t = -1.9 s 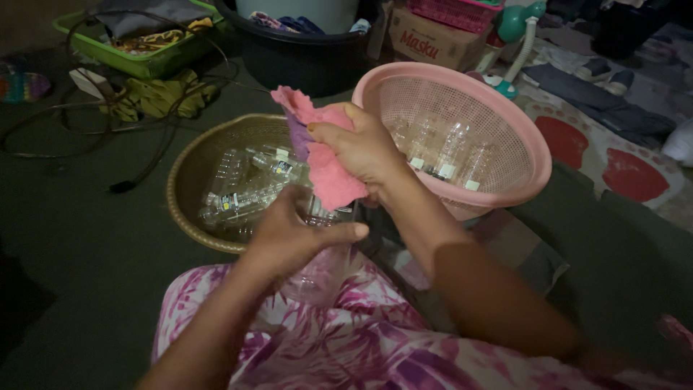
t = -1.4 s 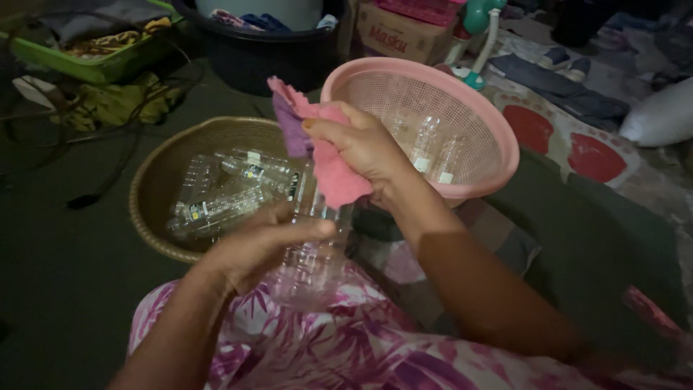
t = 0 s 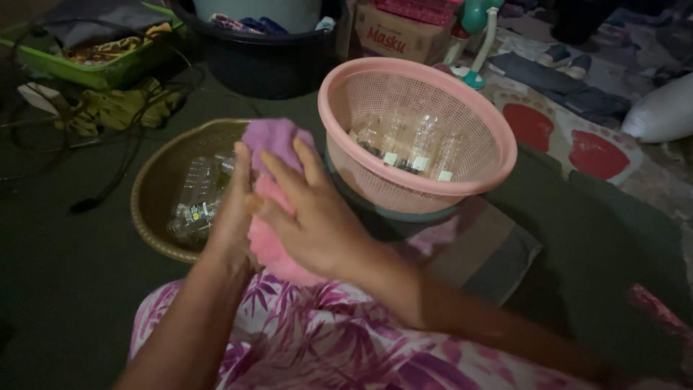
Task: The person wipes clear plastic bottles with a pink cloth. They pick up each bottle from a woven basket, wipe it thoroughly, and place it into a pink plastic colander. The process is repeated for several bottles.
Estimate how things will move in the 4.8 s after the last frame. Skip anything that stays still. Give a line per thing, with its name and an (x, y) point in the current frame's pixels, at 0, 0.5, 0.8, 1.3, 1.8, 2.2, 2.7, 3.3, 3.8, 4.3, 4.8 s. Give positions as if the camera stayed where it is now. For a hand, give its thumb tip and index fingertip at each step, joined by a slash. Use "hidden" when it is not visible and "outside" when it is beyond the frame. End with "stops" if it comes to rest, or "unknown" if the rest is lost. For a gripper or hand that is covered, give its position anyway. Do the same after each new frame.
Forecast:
pink and purple cloth: (275, 195) (269, 201) (283, 175) (286, 139) (301, 171) (287, 194) (316, 160) (290, 187) (306, 210) (345, 198) (370, 193)
clear plastic bottle: (271, 211) (267, 217) (299, 224) (300, 227) (305, 224) (298, 214) (316, 220) (294, 209) (280, 174) (333, 160) (350, 167)
left hand: (237, 141)/(273, 154) (230, 155)/(271, 160) (248, 159)/(294, 166) (318, 176)/(281, 175) (278, 149)/(273, 172) (256, 142)/(276, 156) (278, 154)/(290, 181) (254, 123)/(305, 146) (248, 115)/(296, 138) (314, 109)/(327, 157) (334, 118)/(356, 130)
right hand: (264, 205)/(274, 155) (257, 220)/(265, 164) (264, 142)/(271, 124) (299, 108)/(292, 118) (305, 143)/(296, 130) (273, 154)/(282, 122) (290, 129)/(289, 126) (296, 143)/(302, 121) (292, 193)/(320, 150) (356, 160)/(369, 136) (377, 154)/(379, 132)

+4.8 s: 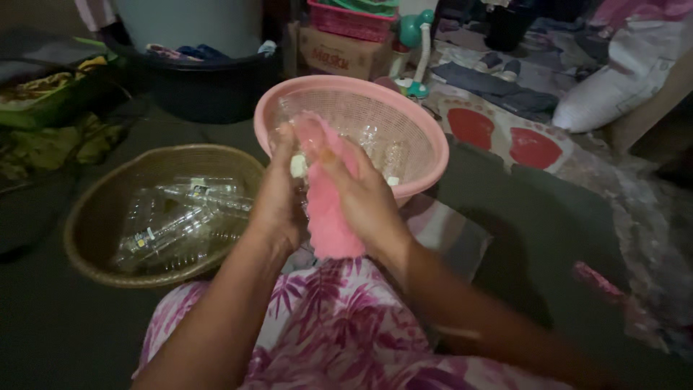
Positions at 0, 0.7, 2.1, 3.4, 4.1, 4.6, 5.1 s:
pink and purple cloth: (328, 195) (296, 202) (279, 195) (395, 174) (387, 124) (385, 89) (392, 140)
clear plastic bottle: (305, 173) (287, 166) (266, 190) (368, 216) (350, 155) (361, 98) (358, 139)
left hand: (282, 130)/(307, 139) (254, 128)/(291, 136) (231, 141)/(264, 156) (395, 251)/(357, 190) (364, 182)/(343, 130) (368, 117)/(354, 91) (351, 120)/(359, 110)
right hand: (327, 158)/(327, 137) (289, 182)/(306, 139) (272, 169)/(268, 148) (393, 137)/(389, 132) (389, 85)/(383, 77) (389, 56)/(378, 54) (395, 114)/(400, 115)

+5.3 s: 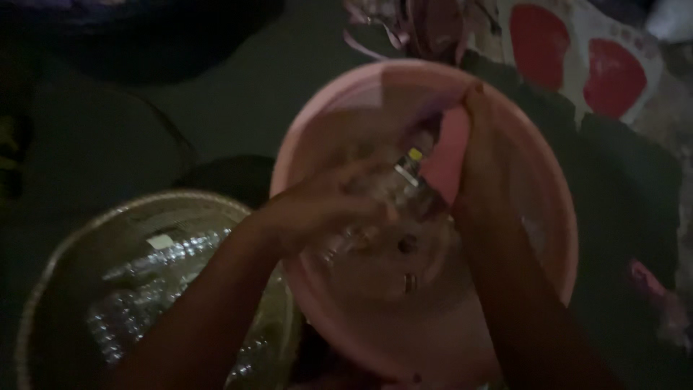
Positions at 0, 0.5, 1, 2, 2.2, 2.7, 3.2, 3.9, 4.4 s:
pink and purple cloth: (445, 146) (483, 203) outside outside outside (373, 372) outside outside outside
clear plastic bottle: (388, 200) (425, 260) (342, 379) outside outside (350, 367) (351, 380) (306, 380) (254, 335)
left hand: (384, 218)/(388, 168) (478, 308)/(416, 168) outside/(326, 313) (270, 343)/(312, 314) (230, 379)/(318, 327) outside/(307, 330) outside/(342, 319) outside/(306, 324) (205, 351)/(259, 321)
right hand: (448, 117)/(450, 104) (554, 171)/(509, 123) outside/(368, 339) outside outside (376, 369)/(329, 316) outside/(343, 311) outside/(298, 358) outside

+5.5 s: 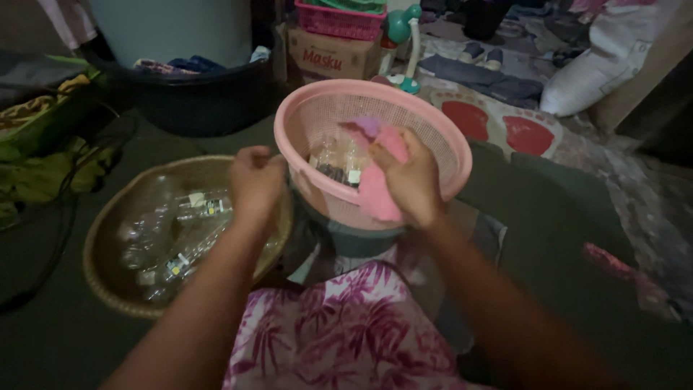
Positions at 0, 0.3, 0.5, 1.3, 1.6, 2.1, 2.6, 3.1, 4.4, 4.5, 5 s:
pink and purple cloth: (379, 171) (387, 163) (385, 179) (393, 171) (402, 148) (318, 167) (330, 160) (366, 158) (371, 164) (370, 169) (296, 191)
clear plastic bottle: hidden hidden hidden (359, 182) (360, 149) (311, 189) (330, 215) (365, 228) (361, 244) (357, 247) (304, 291)
left hand: (281, 157)/(273, 151) (344, 161)/(337, 153) (357, 196)/(351, 188) (380, 180)/(370, 179) (361, 126)/(360, 140) (291, 148)/(330, 154) (295, 167)/(321, 173) (337, 183)/(381, 206) (360, 243)/(384, 237) (364, 246)/(379, 238) (301, 282)/(329, 253)
right hand: (373, 149)/(387, 129) (383, 142)/(404, 124) (375, 162)/(389, 147) (386, 154)/(399, 136) (401, 119)/(411, 108) (306, 202)/(301, 162) (323, 169)/(330, 136) (364, 135)/(354, 137) (373, 157)/(366, 154) (367, 158)/(363, 154) (290, 187)/(287, 170)

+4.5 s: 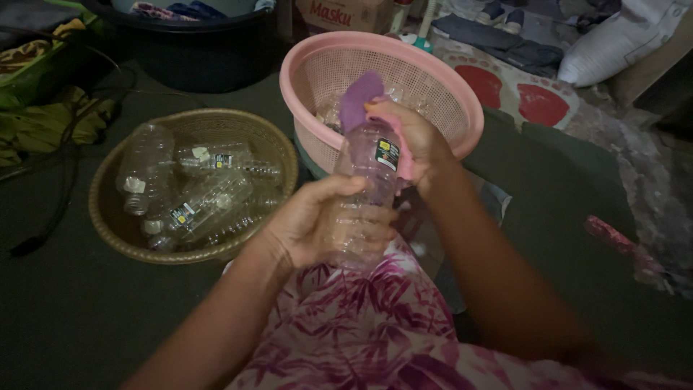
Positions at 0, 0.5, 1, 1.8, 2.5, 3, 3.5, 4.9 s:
pink and purple cloth: (379, 117) (304, 133) (303, 139) (288, 164) (289, 155) (301, 150) (265, 184) (263, 186)
clear plastic bottle: (363, 193) (310, 230) (300, 228) (294, 215) (296, 213) (290, 225) (268, 206) (249, 192)
left hand: (374, 185)/(386, 184) (311, 215)/(335, 197) (327, 195)/(291, 170) (250, 136)/(279, 140) (257, 142)/(282, 153) (291, 151)/(273, 171) (257, 148)/(267, 159) (228, 119)/(286, 143)
right hand: (376, 104)/(372, 101) (298, 127)/(295, 112) (307, 105)/(295, 120) (284, 130)/(275, 118) (278, 122)/(268, 125) (298, 108)/(284, 125) (266, 171)/(278, 143) (247, 210)/(267, 146)

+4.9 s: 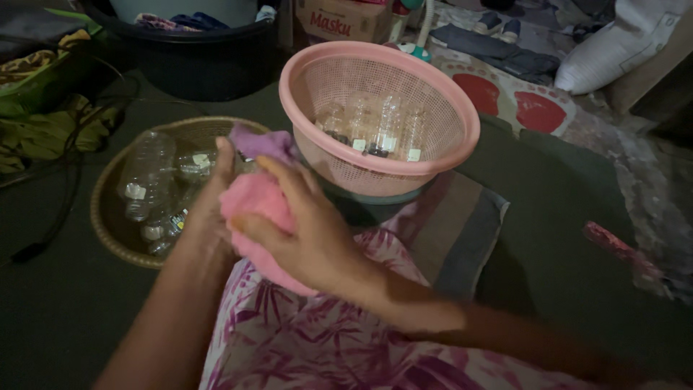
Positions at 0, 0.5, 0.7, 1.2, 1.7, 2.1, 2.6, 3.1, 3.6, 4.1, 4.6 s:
pink and purple cloth: (260, 200) (260, 196) (255, 200) (256, 201) (266, 203) (291, 170) (301, 197) (297, 190) (299, 186) (296, 190) (311, 187)
clear plastic bottle: (247, 206) (245, 212) (238, 213) (237, 216) (250, 214) (296, 216) (281, 184) (273, 184) (267, 168) (278, 173) (268, 173)
left hand: (226, 134)/(283, 156) (240, 147)/(276, 167) (241, 151)/(275, 170) (243, 156)/(273, 171) (245, 154)/(281, 162) (244, 146)/(295, 156) (227, 147)/(267, 154) (238, 126)/(273, 148) (287, 130)/(247, 150) (246, 119)/(304, 142) (230, 126)/(275, 150)
right hand: (245, 224)/(264, 160) (254, 208)/(254, 159) (249, 229)/(241, 165) (247, 234)/(236, 166) (258, 189)/(257, 181) (277, 136)/(268, 132) (279, 170)/(283, 148) (279, 157)/(268, 163) (292, 132)/(276, 147) (306, 141)/(306, 132) (293, 193)/(288, 185)

